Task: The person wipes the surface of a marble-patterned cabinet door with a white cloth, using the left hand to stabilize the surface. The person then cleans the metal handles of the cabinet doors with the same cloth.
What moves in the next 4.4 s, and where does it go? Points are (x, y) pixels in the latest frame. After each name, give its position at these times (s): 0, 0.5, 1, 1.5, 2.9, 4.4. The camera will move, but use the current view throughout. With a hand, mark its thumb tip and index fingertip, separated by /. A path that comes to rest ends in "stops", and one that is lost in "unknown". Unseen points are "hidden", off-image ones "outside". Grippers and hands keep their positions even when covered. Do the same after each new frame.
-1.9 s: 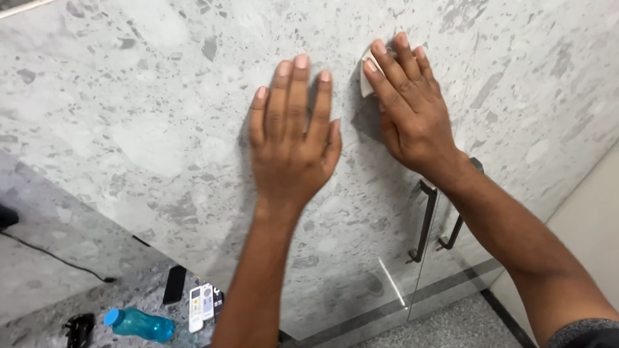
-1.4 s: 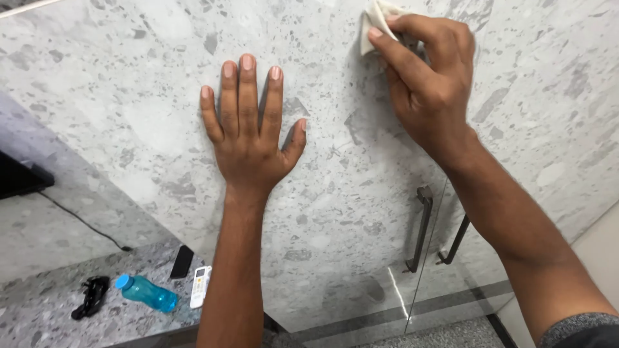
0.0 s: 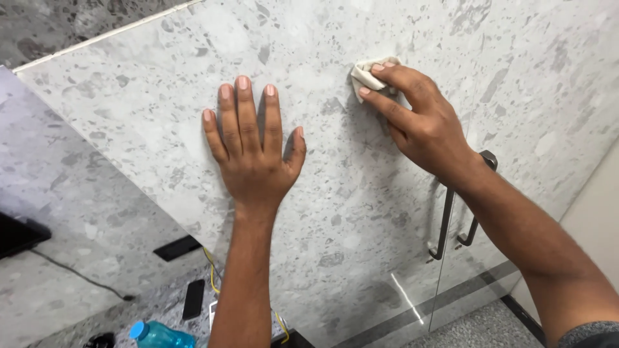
white cloth: (372, 76) (363, 53) (340, 60) (345, 72) (342, 102) (291, 84)
left hand: (296, 123)/(270, 87) (284, 122)/(259, 86) (278, 123)/(256, 84) (282, 118)/(266, 81) (295, 128)/(260, 90) (230, 145)/(203, 111)
right hand: (378, 106)/(363, 96) (362, 81)/(364, 51) (334, 76)/(338, 45) (345, 94)/(345, 64) (350, 126)/(333, 120) (292, 112)/(273, 94)

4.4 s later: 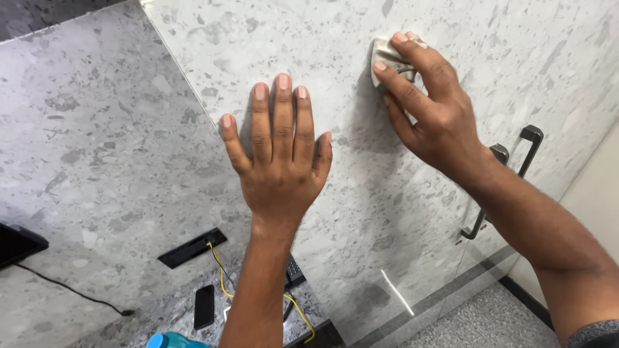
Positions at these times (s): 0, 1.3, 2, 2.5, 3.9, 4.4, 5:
white cloth: (395, 60) (345, 90) (331, 111) (273, 107) (283, 132) (312, 160) (357, 114)
left hand: (326, 128)/(303, 89) (307, 141)/(302, 100) (309, 139)/(298, 102) (307, 174)/(257, 137) (284, 190)/(218, 158) (296, 172)/(278, 128) (313, 154)/(283, 122)
right hand: (384, 93)/(376, 70) (340, 114)/(335, 98) (324, 139)/(322, 125) (283, 143)/(267, 121) (275, 169)/(269, 159) (313, 184)/(311, 179) (351, 134)/(353, 124)

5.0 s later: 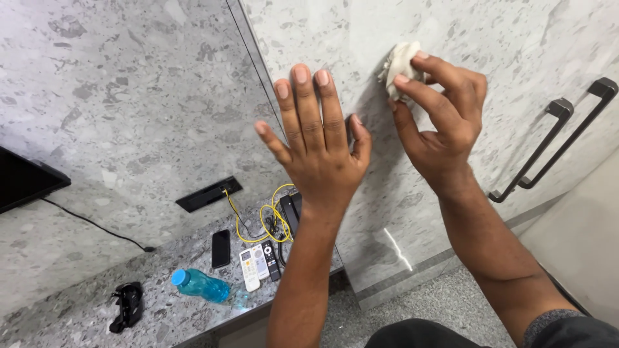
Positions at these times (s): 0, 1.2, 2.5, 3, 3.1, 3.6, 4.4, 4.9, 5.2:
white cloth: (402, 70) (417, 65) (410, 76) (427, 101) (434, 95) (420, 49) (475, 65) (466, 42) (463, 72)
left hand: (349, 113)/(320, 75) (366, 122)/(366, 74) (397, 105)/(367, 68) (393, 105)/(367, 67) (388, 105)/(361, 67) (367, 114)/(344, 77) (438, 83)/(428, 44) (446, 86)/(429, 49) (442, 87)/(426, 47)
right hand: (392, 93)/(397, 81) (407, 99)/(410, 83) (406, 99)/(414, 77) (426, 119)/(428, 106) (431, 111)/(441, 97) (412, 69)/(425, 45) (466, 84)/(480, 63) (455, 64)/(474, 39) (453, 90)/(474, 63)

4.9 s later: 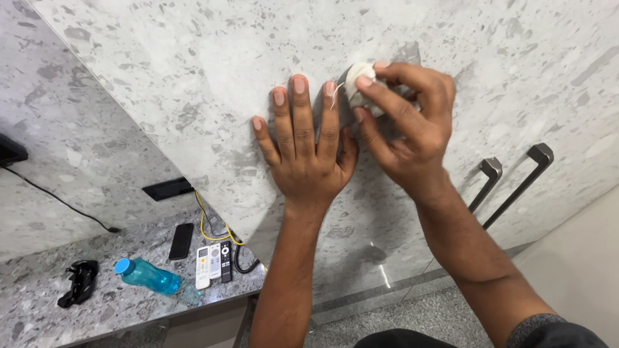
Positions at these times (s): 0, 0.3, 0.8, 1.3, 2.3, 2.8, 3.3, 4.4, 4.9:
white cloth: (362, 85) (360, 114) (373, 116) (386, 107) (414, 113) (409, 70) (444, 103) (447, 97) (474, 70)
left hand: (347, 124)/(329, 85) (344, 124)/(329, 83) (345, 120)/(345, 106) (356, 119)/(336, 91) (364, 120)/(358, 79) (370, 123)/(367, 83) (380, 122)/(376, 79) (379, 115)/(376, 73) (442, 104)/(442, 64)
right hand: (357, 104)/(364, 83) (354, 129)/(366, 107) (383, 130)/(394, 117) (382, 117)/(388, 100) (406, 131)/(409, 117) (403, 94)/(407, 73) (436, 121)/(442, 107) (439, 114)/(440, 100) (464, 92)/(471, 70)

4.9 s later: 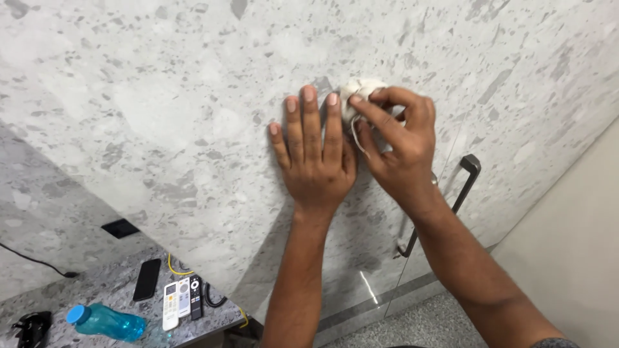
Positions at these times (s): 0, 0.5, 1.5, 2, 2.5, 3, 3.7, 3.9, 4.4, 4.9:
white cloth: (361, 100) (397, 98) (418, 74) (378, 89) (389, 82) (409, 97) (404, 110) (409, 83) (415, 65) (441, 64)
left hand: (342, 131)/(331, 96) (347, 126)/(328, 97) (348, 129)/(327, 99) (348, 130)/(326, 100) (363, 132)/(341, 102) (363, 132)/(348, 98) (376, 137)/(360, 105) (369, 140)/(353, 108) (356, 137)/(343, 105) (362, 140)/(351, 107)
right hand: (359, 119)/(356, 100) (393, 115)/(394, 95) (411, 91)/(416, 72) (375, 110)/(377, 92) (385, 104)/(390, 84) (403, 114)/(407, 98) (409, 128)/(403, 116) (409, 103)/(408, 88) (409, 80)/(414, 63) (430, 80)/(440, 60)

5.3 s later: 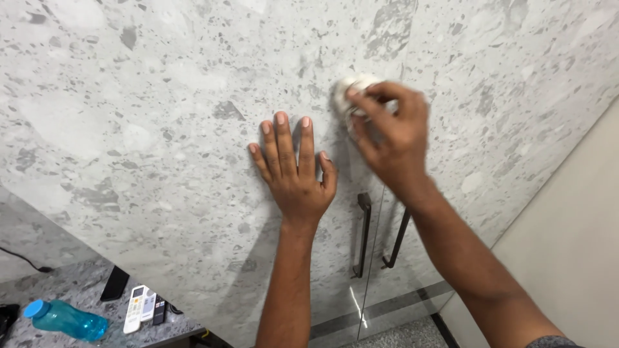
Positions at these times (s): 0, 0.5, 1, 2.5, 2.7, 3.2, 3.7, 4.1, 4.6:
white cloth: (355, 97) (377, 126) (345, 138) (402, 119) (399, 102) (406, 121) (440, 87) (407, 128) (403, 96)
left hand: (319, 151)/(303, 121) (316, 155)/(299, 126) (324, 157)/(317, 124) (365, 147)/(355, 116) (364, 147)/(354, 116) (365, 152)/(356, 123) (365, 150)/(355, 121) (359, 145)/(350, 117) (374, 156)/(364, 123)
right hand: (353, 113)/(354, 98) (373, 141)/(375, 126) (342, 155)/(339, 139) (396, 136)/(401, 113) (391, 120)/(399, 98) (402, 138)/(406, 120) (432, 104)/(442, 83) (401, 142)/(405, 125) (397, 120)/(398, 103)

